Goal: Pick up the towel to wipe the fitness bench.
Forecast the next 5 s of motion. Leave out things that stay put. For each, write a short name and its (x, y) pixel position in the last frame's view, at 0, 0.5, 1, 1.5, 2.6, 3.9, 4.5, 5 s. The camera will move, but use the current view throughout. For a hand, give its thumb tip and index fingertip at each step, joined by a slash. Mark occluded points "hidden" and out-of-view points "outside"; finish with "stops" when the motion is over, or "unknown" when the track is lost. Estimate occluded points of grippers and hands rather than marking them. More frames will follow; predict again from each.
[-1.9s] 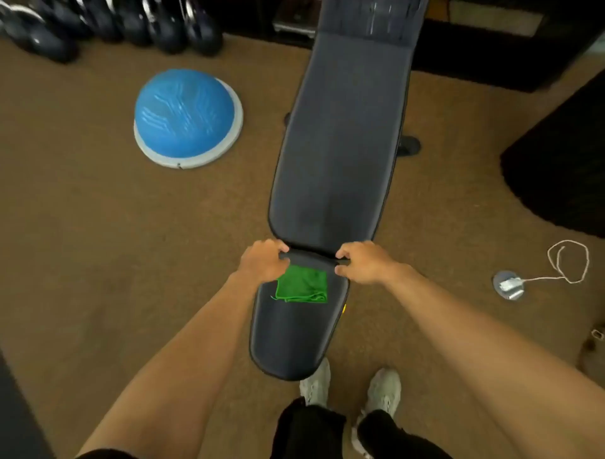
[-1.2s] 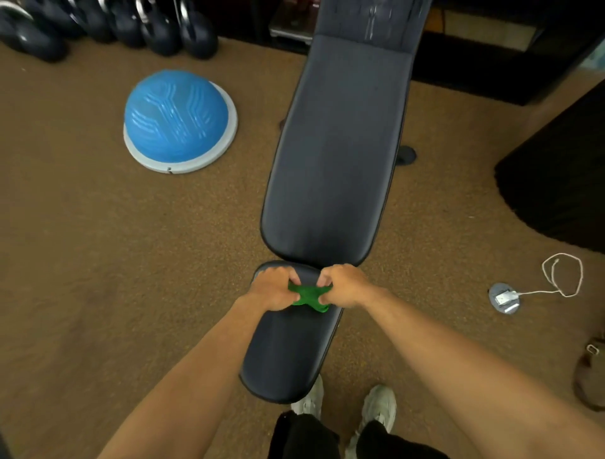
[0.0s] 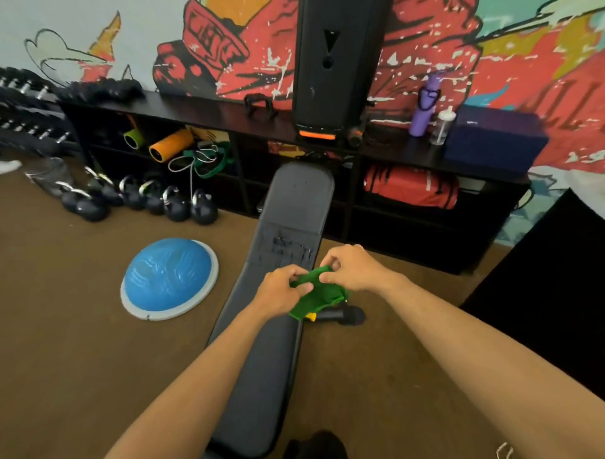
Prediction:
green towel: (317, 293) (300, 202) (288, 166) (298, 163) (323, 188) (279, 188) (295, 201) (310, 206)
left hand: (311, 287)/(308, 281) (296, 202)/(294, 200) (285, 166)/(275, 161) (303, 155)/(292, 149) (340, 189)/(329, 176) (277, 183)/(261, 183) (293, 197)/(278, 195) (312, 202)/(294, 204)
right hand: (320, 278)/(322, 271) (301, 191)/(300, 188) (290, 152)/(289, 149) (311, 145)/(312, 148) (305, 155)/(303, 155) (304, 161)/(302, 162) stops

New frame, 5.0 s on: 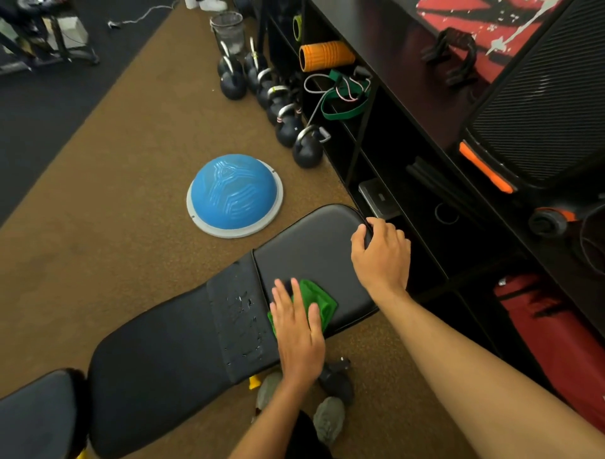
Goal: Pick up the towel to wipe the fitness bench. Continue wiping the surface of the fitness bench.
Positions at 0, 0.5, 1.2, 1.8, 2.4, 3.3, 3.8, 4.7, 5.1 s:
green towel: (307, 306) (281, 246) (286, 232) (371, 242) (296, 326) (319, 247) (267, 350) (258, 302) (248, 265)
left hand: (312, 305)/(292, 280) (279, 242)/(262, 229) (289, 218)/(287, 223) (409, 265)/(387, 262) (300, 365)/(323, 362) (329, 246)/(304, 228) (273, 350)/(260, 338) (251, 267)/(237, 258) (242, 254)/(240, 249)
right hand: (364, 229)/(371, 224) (364, 228)/(371, 224) (363, 227)/(370, 222) (437, 254)/(430, 252) (402, 287)/(399, 279) (343, 275)/(341, 258) (277, 304)/(272, 296) (277, 293)/(273, 279) (267, 284)/(263, 272)

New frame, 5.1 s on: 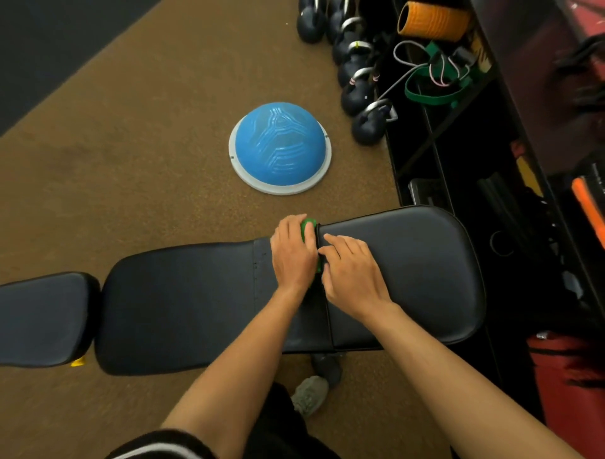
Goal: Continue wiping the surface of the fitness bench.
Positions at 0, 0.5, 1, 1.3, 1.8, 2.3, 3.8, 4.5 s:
green towel: (309, 238) (299, 260) (295, 275) (275, 255) (288, 290) (303, 323) (217, 244) (216, 250)
left hand: (308, 225)/(304, 218) (294, 261)/(290, 234) (292, 282)/(280, 255) (270, 259)/(261, 234) (283, 301)/(276, 271) (301, 335)/(286, 307) (212, 237)/(206, 236) (214, 246)/(210, 240)
right hand: (330, 268)/(326, 253) (311, 254)/(309, 242) (313, 261)/(310, 247) (317, 270)/(310, 254) (316, 284)/(312, 273) (319, 303)/(309, 291) (257, 258)/(254, 249) (252, 247)/(254, 242)

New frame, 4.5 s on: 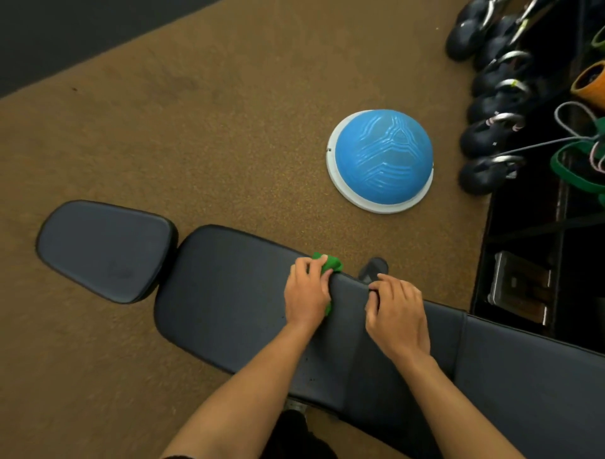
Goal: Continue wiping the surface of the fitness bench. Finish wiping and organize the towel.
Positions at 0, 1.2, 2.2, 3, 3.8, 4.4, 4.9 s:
green towel: (325, 274) (315, 364) (340, 383) (335, 389) (276, 352) (265, 358) (302, 329)
left hand: (327, 271)/(322, 260) (317, 374)/(317, 360) (354, 373)/(353, 361) (338, 398)/(342, 385) (271, 349)/(265, 342) (264, 364)/(261, 350) (309, 333)/(302, 323)
right hand: (375, 297)/(375, 289) (336, 379)/(335, 367) (374, 394)/(369, 396) (369, 383)/(363, 393) (312, 372)/(311, 362) (298, 353)/(290, 340) (327, 287)/(332, 279)

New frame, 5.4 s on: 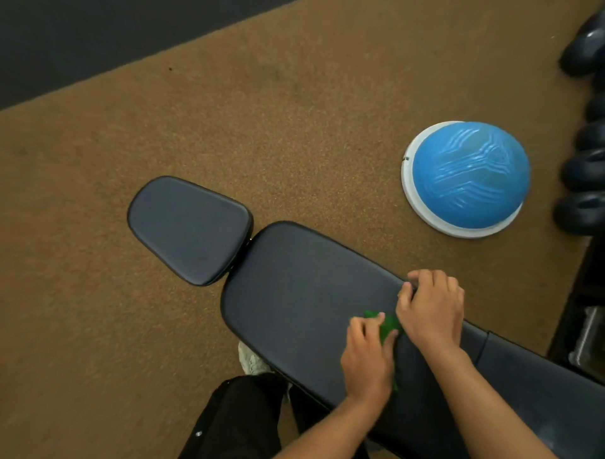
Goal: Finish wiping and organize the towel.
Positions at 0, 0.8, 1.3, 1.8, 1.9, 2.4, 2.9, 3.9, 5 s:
green towel: (384, 333) (353, 303) (292, 233) (248, 285) (244, 300) (301, 303) (324, 290) (445, 315) outside
left hand: (393, 330)/(380, 321) (363, 283)/(354, 278) (296, 224)/(290, 219) (245, 281)/(235, 280) (240, 292)/(230, 292) (306, 299)/(301, 290) (334, 288)/(326, 279) (449, 327)/(446, 304) outside
right hand: (409, 286)/(414, 279) (363, 252)/(367, 247) (337, 249)/(342, 245) (309, 253)/(313, 246) (306, 258)/(308, 251) (316, 274)/(317, 267) (333, 272)/(335, 265) (459, 336)/(462, 330) outside

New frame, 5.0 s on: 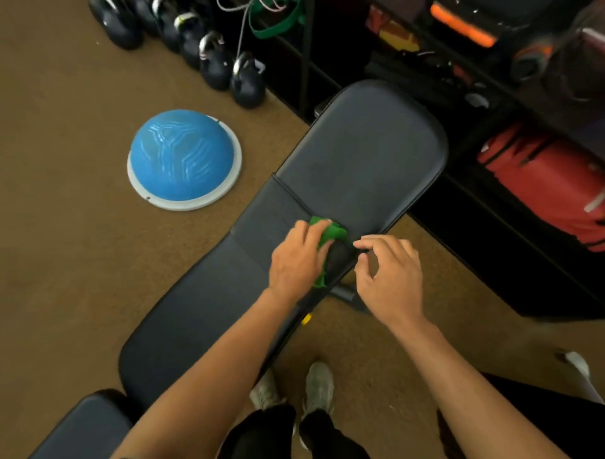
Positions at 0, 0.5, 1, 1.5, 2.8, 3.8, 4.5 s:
green towel: (323, 243) (381, 209) (384, 303) (217, 454) outside outside outside
left hand: (329, 240)/(323, 222) (393, 208)/(390, 185) (403, 285)/(393, 270) (238, 453)/(253, 445) outside outside outside
right hand: (365, 260)/(360, 246) (418, 232)/(409, 221) (419, 275)/(421, 261) (231, 428)/(245, 416) outside outside outside

